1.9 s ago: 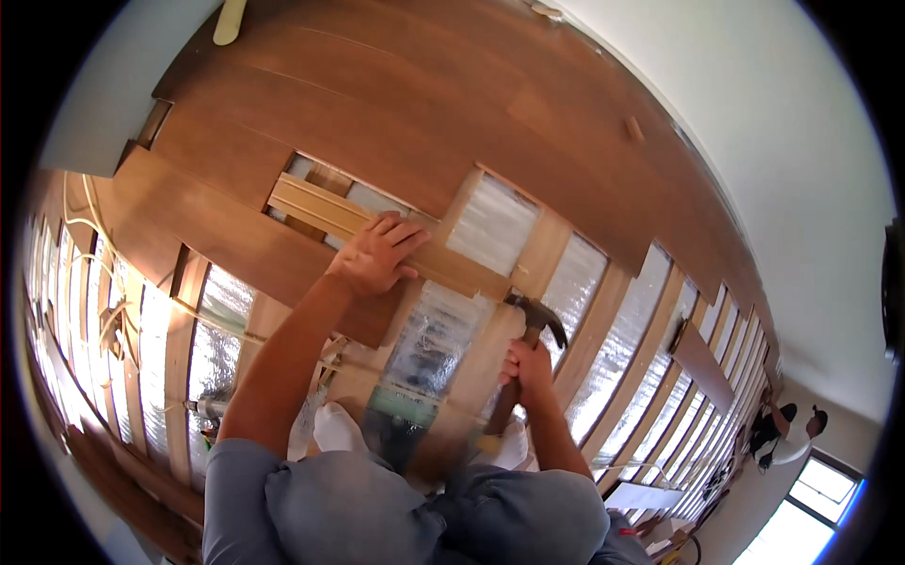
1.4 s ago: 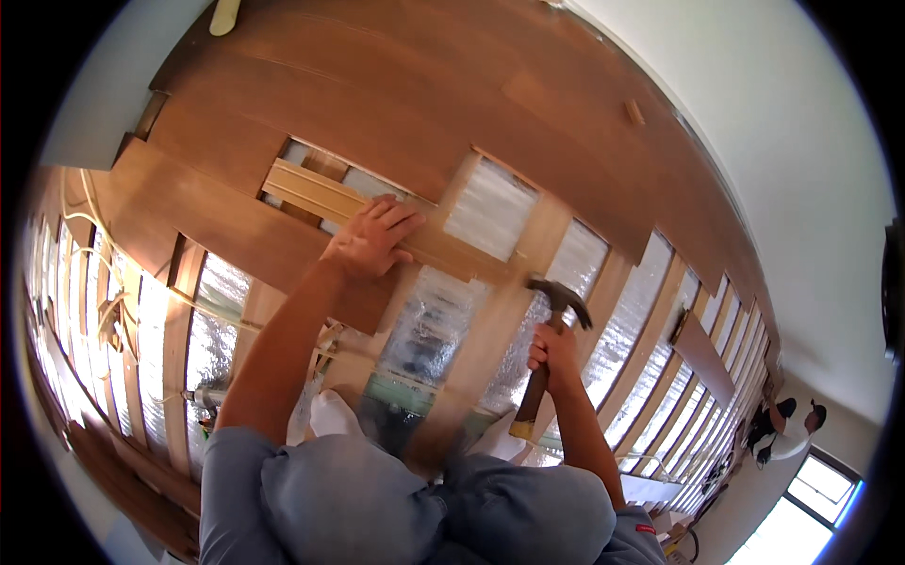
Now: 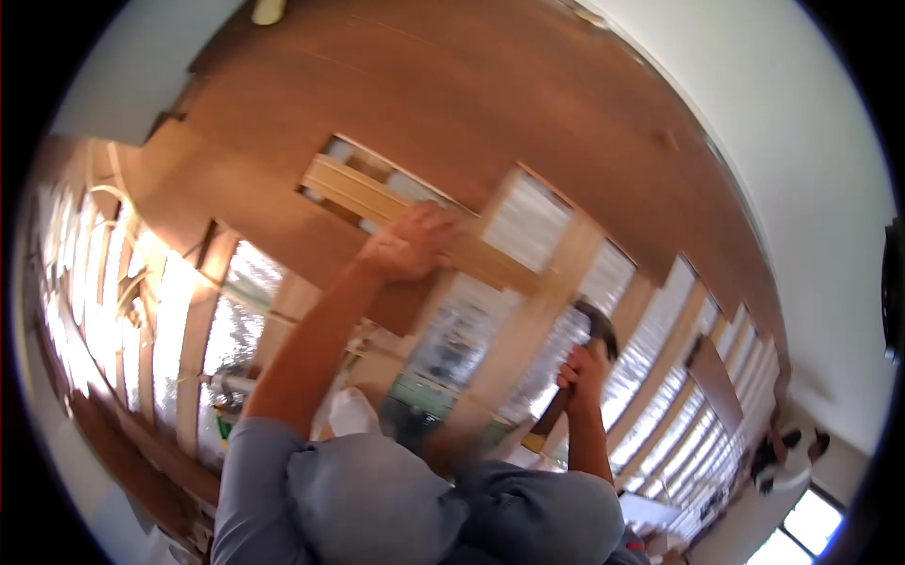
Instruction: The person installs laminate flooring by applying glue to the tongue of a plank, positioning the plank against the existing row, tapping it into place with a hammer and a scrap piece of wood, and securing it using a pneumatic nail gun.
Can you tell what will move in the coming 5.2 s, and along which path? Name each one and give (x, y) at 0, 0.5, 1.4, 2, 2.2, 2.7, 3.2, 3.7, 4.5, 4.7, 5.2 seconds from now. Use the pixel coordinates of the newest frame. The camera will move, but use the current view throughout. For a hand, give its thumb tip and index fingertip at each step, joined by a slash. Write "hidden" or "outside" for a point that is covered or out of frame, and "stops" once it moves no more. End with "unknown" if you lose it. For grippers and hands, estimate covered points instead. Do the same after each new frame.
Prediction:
claw hammer: (585, 359) (574, 343) (575, 363) (562, 341) (591, 365) (594, 347) (578, 371) (557, 339) (564, 346) (543, 344) (555, 360)
right hand: (574, 345)/(578, 355) (563, 332)/(566, 337) (564, 334)/(572, 341) (556, 335)/(562, 338) (583, 341)/(585, 346) (575, 335)/(579, 343) (564, 341)/(568, 349) (544, 336)/(553, 342) (553, 333)/(560, 339) (538, 330)/(545, 336) (542, 352)/(547, 354)

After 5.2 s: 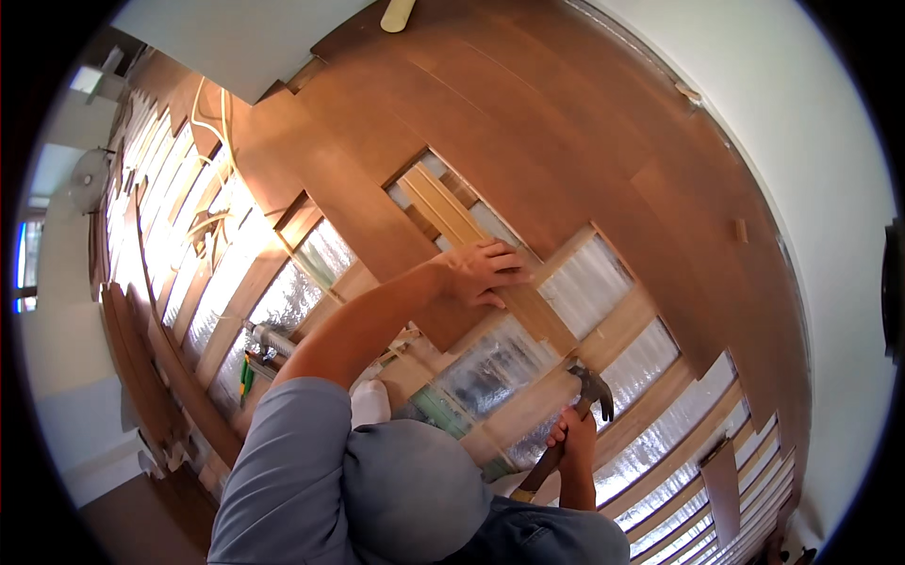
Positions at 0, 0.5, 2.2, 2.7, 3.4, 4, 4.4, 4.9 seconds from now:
claw hammer: (575, 418) (569, 405) (578, 417) (566, 392) (573, 397) (592, 430) (596, 426) (569, 393)
light grooved scrap wood piece: (491, 263) (484, 252) (499, 257) (488, 246) (482, 245) (490, 248) (494, 247) (482, 241)
left hand: (501, 306)/(529, 276) (501, 298)/(530, 265) (509, 292)/(533, 268) (498, 285)/(523, 257) (490, 281)/(516, 254) (498, 280)/(524, 253) (503, 279)/(528, 252) (493, 277)/(517, 249)
right hand: (566, 407)/(570, 410) (558, 396)/(562, 399) (584, 411)/(582, 415) (555, 382)/(562, 384) (560, 391)/(560, 397) (585, 407)/(585, 412) (586, 399)/(588, 405) (557, 382)/(562, 388)

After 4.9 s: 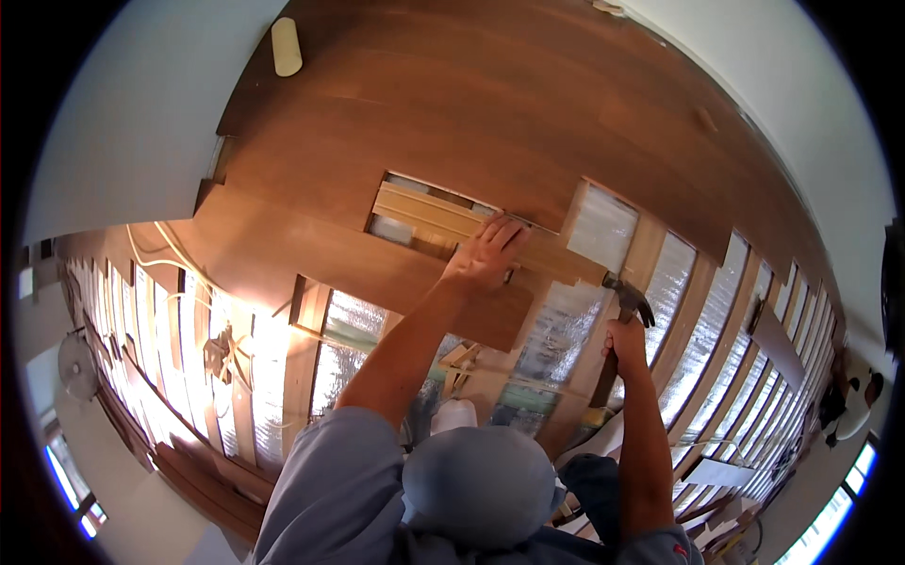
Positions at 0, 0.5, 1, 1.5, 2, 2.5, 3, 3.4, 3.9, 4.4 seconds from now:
claw hammer: (622, 329) (622, 325) (624, 333) (625, 325) (640, 334) (656, 344) (633, 342) (634, 339) (602, 329) (609, 333)
left hand: (517, 265)/(528, 230) (517, 260)/(522, 229) (501, 188)/(496, 152) (488, 177)/(491, 146) (479, 174)/(486, 146) unknown
right hand: (609, 324)/(614, 327) (610, 319)/(612, 319) (612, 323)/(618, 326) (614, 319)/(619, 322) (628, 324)/(631, 326) (651, 327)/(653, 333) (630, 325)/(630, 331) (626, 323)/(628, 329) (607, 314)/(610, 319) (596, 326)/(603, 330)

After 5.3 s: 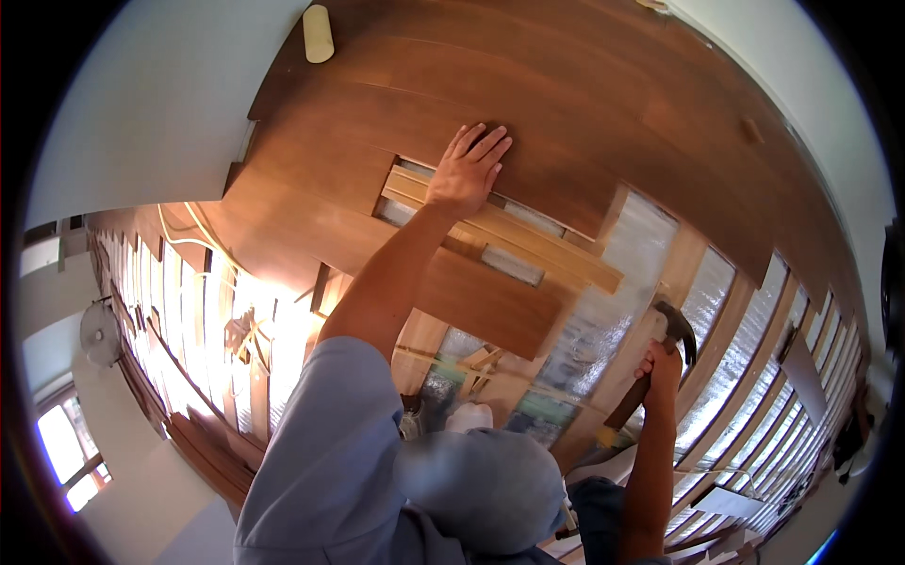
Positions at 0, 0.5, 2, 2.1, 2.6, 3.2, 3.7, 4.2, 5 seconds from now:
claw hammer: (660, 356) (634, 353) (631, 347) (633, 349) (633, 346) (629, 356) (664, 373) (623, 350) (632, 349)
left hand: (496, 161)/(508, 136) (498, 164)/(511, 138) (498, 243)/(519, 211) (498, 243)/(519, 209) (503, 246)/(523, 213) (496, 252)/(517, 225) (491, 249)/(514, 220) (482, 244)/(504, 214) (484, 257)/(502, 224)
right hand: (652, 340)/(655, 346) (625, 337)/(629, 341) (620, 332)/(624, 337) (621, 332)/(625, 337) (621, 331)/(626, 336) (617, 339)/(623, 342) (664, 349)/(663, 352) (607, 339)/(615, 348) (620, 343)/(626, 346)

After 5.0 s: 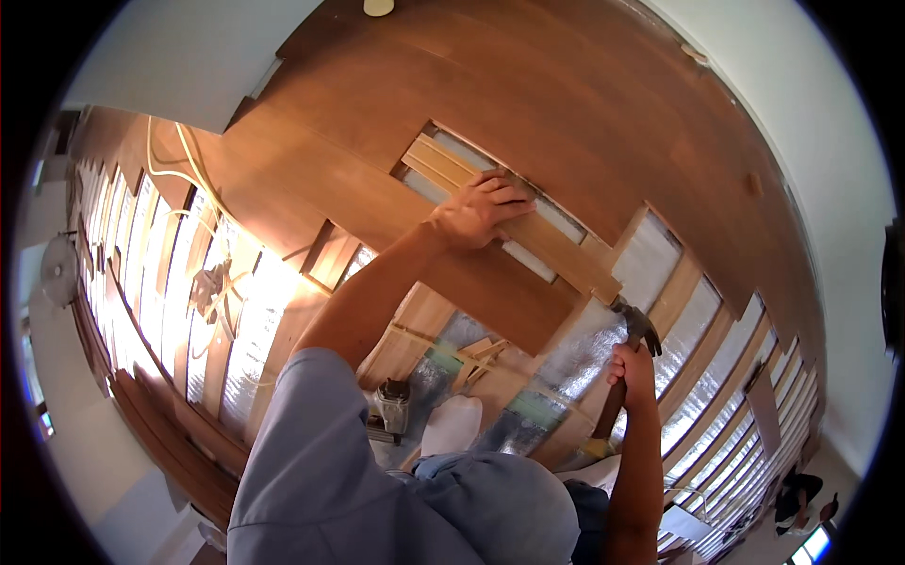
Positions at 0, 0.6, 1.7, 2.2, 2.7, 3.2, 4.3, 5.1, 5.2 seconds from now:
claw hammer: (628, 359) (643, 366) (626, 350) (657, 357) (654, 376) (609, 342) (605, 343) (633, 354) (598, 332)
light grooved scrap wood piece: (516, 226) (508, 219) (509, 216) (511, 210) (510, 212) (502, 208) stops
left hand: (504, 244)/(532, 214) (504, 222)/(522, 202) (501, 207)/(521, 195) (497, 204)/(522, 194) (494, 206)/(521, 192) (490, 205)/(517, 192) (501, 211)/(523, 199) (499, 203)/(516, 193) (499, 201)/(517, 192)
right hand: (617, 351)/(622, 355) (638, 349)/(640, 357) (616, 339)/(620, 345) (650, 341)/(655, 349) (653, 353)/(652, 359) (606, 333)/(610, 344) (599, 325)/(605, 329) (633, 333)/(632, 339) (595, 324)/(599, 330)

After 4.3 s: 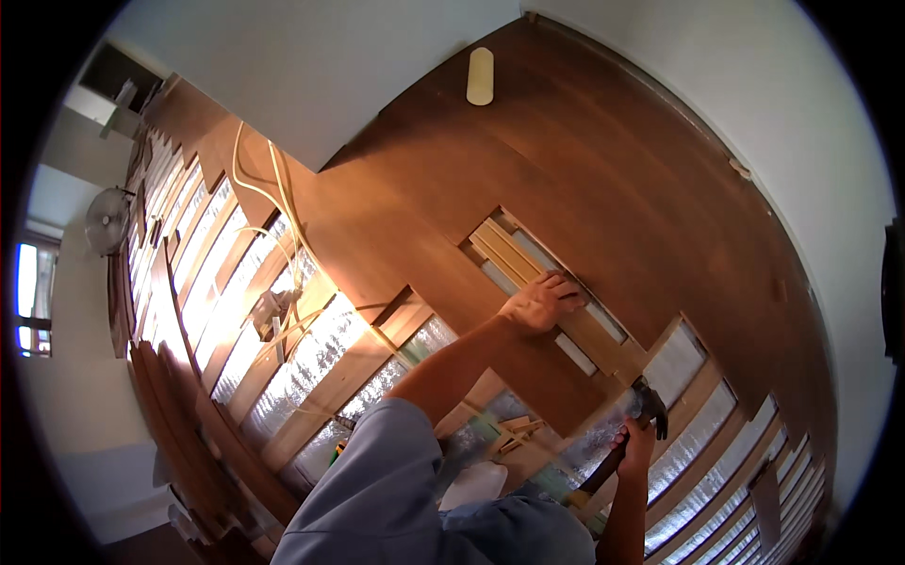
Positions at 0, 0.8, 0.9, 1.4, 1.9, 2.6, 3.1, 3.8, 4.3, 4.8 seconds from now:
claw hammer: (632, 432) (655, 444) (627, 423) (636, 427) (654, 441) (634, 434) (636, 430) (649, 434) (643, 428) (635, 429)
left hand: (563, 307)/(583, 300) (563, 301)/(579, 295) (564, 299)/(580, 294) (554, 292)/(574, 289) (552, 293)/(573, 289) (569, 306)/(584, 293) (566, 311)/(581, 300) (574, 309)/(589, 300) (570, 311)/(589, 299) (567, 316)/(592, 296)
right hand: (629, 416)/(633, 420) (657, 425)/(656, 431) (626, 415)/(628, 420) (629, 412)/(631, 418) (645, 423)/(646, 427) (629, 417)/(633, 420) (632, 415)/(635, 418) (647, 414)/(650, 418) (637, 416)/(640, 419) (635, 413)/(638, 418)

